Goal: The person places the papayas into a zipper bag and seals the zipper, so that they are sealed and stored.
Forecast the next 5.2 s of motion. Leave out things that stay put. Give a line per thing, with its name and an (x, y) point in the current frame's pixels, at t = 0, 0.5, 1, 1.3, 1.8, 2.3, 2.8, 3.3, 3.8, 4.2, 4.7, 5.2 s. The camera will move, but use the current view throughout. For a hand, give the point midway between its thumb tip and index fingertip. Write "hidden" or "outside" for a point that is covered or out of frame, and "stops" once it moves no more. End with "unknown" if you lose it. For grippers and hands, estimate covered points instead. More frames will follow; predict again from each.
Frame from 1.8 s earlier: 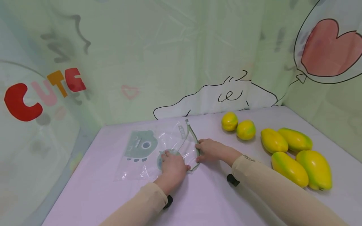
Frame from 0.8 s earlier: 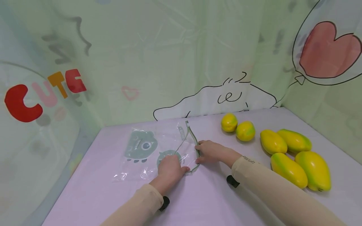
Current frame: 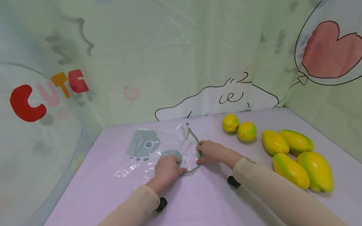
yellow-green papaya: (297, 141) (297, 141) (297, 141) (297, 141) (294, 141) (294, 141) (295, 127) (246, 127) (208, 142) (198, 147) (190, 146) (187, 144)
right hand: (205, 155) (206, 152) (251, 128) (295, 126) (302, 138) (304, 137) (304, 123) (257, 125) (219, 139) (209, 143) (202, 144) (200, 142)

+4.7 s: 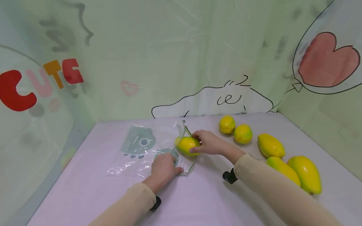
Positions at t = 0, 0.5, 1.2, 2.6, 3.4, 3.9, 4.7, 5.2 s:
yellow-green papaya: (188, 146) (185, 144) (177, 140) (166, 137) stops
yellow-green papaya: (271, 146) (271, 146) (271, 146) (271, 146) (271, 146) (271, 146) (272, 146) (275, 139)
right hand: (199, 144) (197, 142) (194, 140) (184, 140) (228, 128) (291, 130) (279, 146) (284, 137)

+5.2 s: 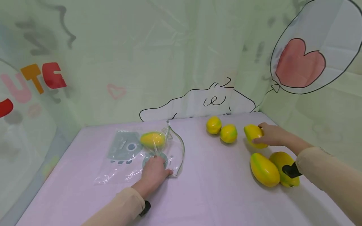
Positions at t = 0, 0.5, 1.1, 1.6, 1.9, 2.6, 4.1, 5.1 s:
yellow-green papaya: (153, 140) (153, 140) (153, 140) (153, 140) (153, 140) (153, 140) (138, 137) (138, 139)
yellow-green papaya: (256, 136) (234, 128) (198, 139) (184, 141) (181, 143) (178, 143) (164, 135) (163, 144)
left hand: (177, 172) (177, 172) (177, 172) (177, 172) (177, 172) (177, 170) (179, 163) (177, 165)
right hand: (265, 135) (243, 128) (211, 138) (199, 140) (195, 141) (191, 142) (182, 137) (195, 138)

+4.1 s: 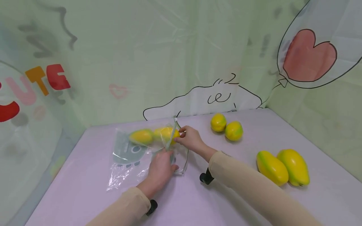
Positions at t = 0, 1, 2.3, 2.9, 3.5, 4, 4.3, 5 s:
yellow-green papaya: (167, 134) (166, 143) stops
large yellow-green papaya: (294, 166) (294, 166) (297, 166) (300, 148) (254, 130) (200, 142) (193, 146) (191, 151)
right hand: (186, 136) (199, 137) (296, 150) (306, 134) (263, 121) (213, 137) (209, 143) (206, 150)

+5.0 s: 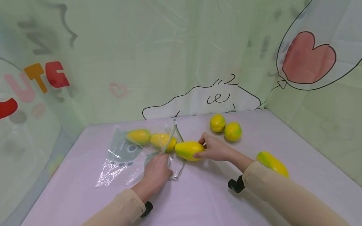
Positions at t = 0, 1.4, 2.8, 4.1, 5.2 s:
clear zipper bag with green print: (142, 153) (142, 156) (151, 157) (144, 154) (151, 151)
yellow-green papaya: (139, 137) (127, 146) (137, 144) (128, 148) (130, 148)
yellow-green papaya: (163, 142) (155, 140) (165, 140) (155, 141) (164, 141)
large yellow-green papaya: (190, 151) (180, 149) (184, 150) (166, 155) (165, 159)
left hand: (178, 168) (181, 165) (190, 158) (180, 146) (177, 140)
right hand: (205, 150) (194, 148) (198, 149) (183, 157) (191, 161)

